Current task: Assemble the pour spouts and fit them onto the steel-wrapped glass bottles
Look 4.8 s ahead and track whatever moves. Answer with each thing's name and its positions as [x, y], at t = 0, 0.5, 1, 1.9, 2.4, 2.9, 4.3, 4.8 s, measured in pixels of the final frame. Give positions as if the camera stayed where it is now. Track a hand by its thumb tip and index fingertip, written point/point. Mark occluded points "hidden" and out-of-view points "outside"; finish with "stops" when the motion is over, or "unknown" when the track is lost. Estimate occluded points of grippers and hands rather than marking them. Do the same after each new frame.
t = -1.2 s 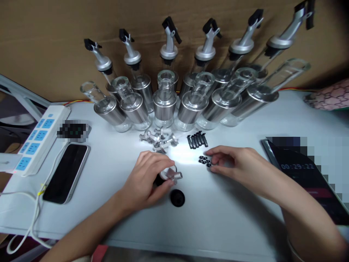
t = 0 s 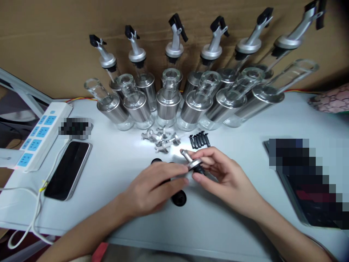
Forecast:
silver pour spout: [192, 162] [188, 183] [187, 182] [188, 176] [184, 174] [185, 170] [168, 173] [156, 143]
black round stopper: [198, 170] [197, 182] [197, 179] [198, 175] [196, 172] [195, 170] [189, 184] [190, 176]
left hand: [178, 186]/[189, 179] [178, 183]/[180, 178] [180, 182]/[179, 177] [179, 178]/[178, 173] [176, 176]/[176, 174] [177, 174]/[178, 170] [155, 156]/[146, 173] [153, 146]/[152, 146]
right hand: [191, 175]/[191, 162] [191, 170]/[198, 195] [189, 171]/[199, 187] [193, 167]/[196, 185] [192, 169]/[184, 175] [192, 168]/[188, 168] [204, 185]/[193, 193] [198, 180]/[188, 181]

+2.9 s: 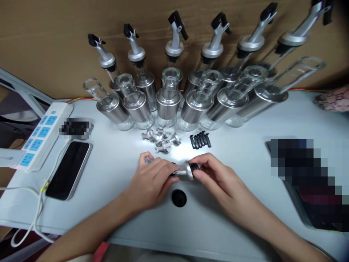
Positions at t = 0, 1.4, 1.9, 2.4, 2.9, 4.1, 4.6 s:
silver pour spout: [185, 171] [168, 173] [156, 143] [156, 140] [159, 136] hidden hidden
black round stopper: [195, 171] [189, 186] [190, 178] [184, 177] [181, 181] stops
left hand: [177, 175]/[178, 171] [155, 156]/[146, 174] [153, 146]/[152, 147] [154, 144]/[153, 132] [159, 153]/[162, 146] [163, 159]/[167, 149] [158, 153]/[161, 154]
right hand: [192, 169]/[188, 169] [204, 186]/[193, 195] [198, 181]/[188, 182] [194, 182]/[180, 179] [186, 185]/[177, 181] [186, 184]/[188, 178] [191, 180]/[183, 170]

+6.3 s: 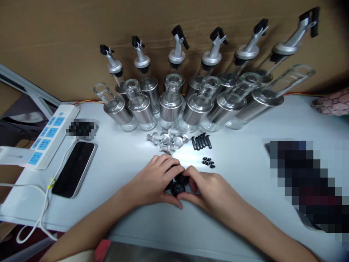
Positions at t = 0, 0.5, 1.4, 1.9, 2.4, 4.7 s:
left hand: [188, 208]/[184, 173] [186, 205]/[183, 172] [186, 200]/[186, 166] [183, 192]/[184, 171] [188, 201]/[185, 166] outside/[228, 163]
right hand: [180, 195]/[184, 181] [184, 182]/[182, 176] [187, 177]/[183, 181] [187, 179]/[184, 182] [190, 174]/[186, 163] unknown

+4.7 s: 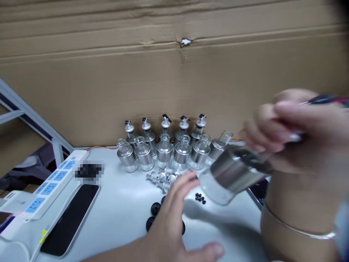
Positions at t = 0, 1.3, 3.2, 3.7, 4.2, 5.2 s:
steel-wrapped glass bottle: [236, 172] [199, 218] [215, 140] stops
silver pour spout with black stopper: [294, 135] [215, 153] [245, 136] [249, 132] [233, 158] [197, 216]
black spout lever: [324, 100] hidden hidden hidden hidden [204, 209]
left hand: [227, 261]/[203, 188] outside/[215, 238] unknown
right hand: [256, 113]/[284, 138] [233, 113]/[222, 145] [231, 143]/[235, 145] [232, 134]/[230, 132] unknown

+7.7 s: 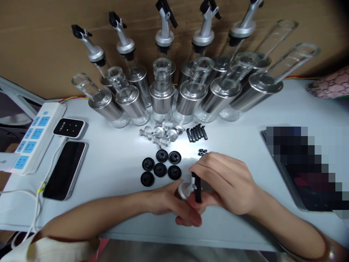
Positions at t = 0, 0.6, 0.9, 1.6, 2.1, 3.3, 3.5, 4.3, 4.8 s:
silver pour spout with black stopper: [187, 190] [195, 191] [197, 197] [196, 201] [191, 205] [189, 193] [189, 193] [191, 200] [191, 189]
black spout lever: [197, 188] [199, 190] [202, 199] [191, 183] [193, 189] [211, 133] [207, 135] stops
left hand: [203, 225]/[183, 215] [203, 200]/[194, 213] [212, 227]/[196, 225] [211, 227]/[201, 218] [225, 246]/[199, 223] [226, 224]/[196, 209] [225, 222]/[196, 209] [221, 241]/[199, 214] [220, 218]/[198, 207]
right hand: [200, 201]/[191, 177] [202, 200]/[190, 177] [203, 201]/[195, 187] [187, 194]/[186, 175] [184, 194]/[199, 190] [213, 141]/[210, 136] [212, 141]/[207, 137] [193, 181]/[187, 183] [193, 170]/[202, 184]

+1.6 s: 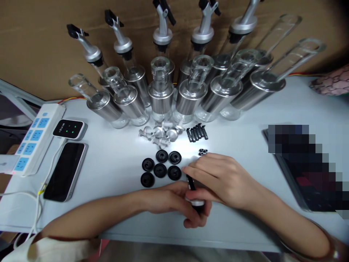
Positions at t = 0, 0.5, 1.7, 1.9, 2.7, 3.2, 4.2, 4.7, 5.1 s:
silver pour spout with black stopper: [197, 202] [192, 206] [189, 193] [189, 194] [192, 200] [191, 189] [188, 184] stops
black spout lever: [191, 184] [194, 191] [212, 132] [208, 135] stops
small black spout tip: hidden hidden [189, 175] [189, 175] [191, 180] hidden hidden [213, 157] [210, 157]
left hand: [212, 229]/[202, 219] [227, 248]/[199, 224] [228, 226]/[197, 210] [226, 224]/[197, 210] [222, 243]/[200, 215] [221, 219]/[198, 207] [210, 215]/[193, 203] [215, 222]/[194, 201] [212, 222]/[194, 202]
right hand: [187, 195]/[186, 175] [184, 195]/[199, 190] [214, 141]/[210, 135] [213, 141]/[207, 136] [194, 181]/[188, 183] [193, 170]/[203, 184] [197, 170]/[204, 182] [211, 152]/[218, 169] [218, 143]/[213, 144]

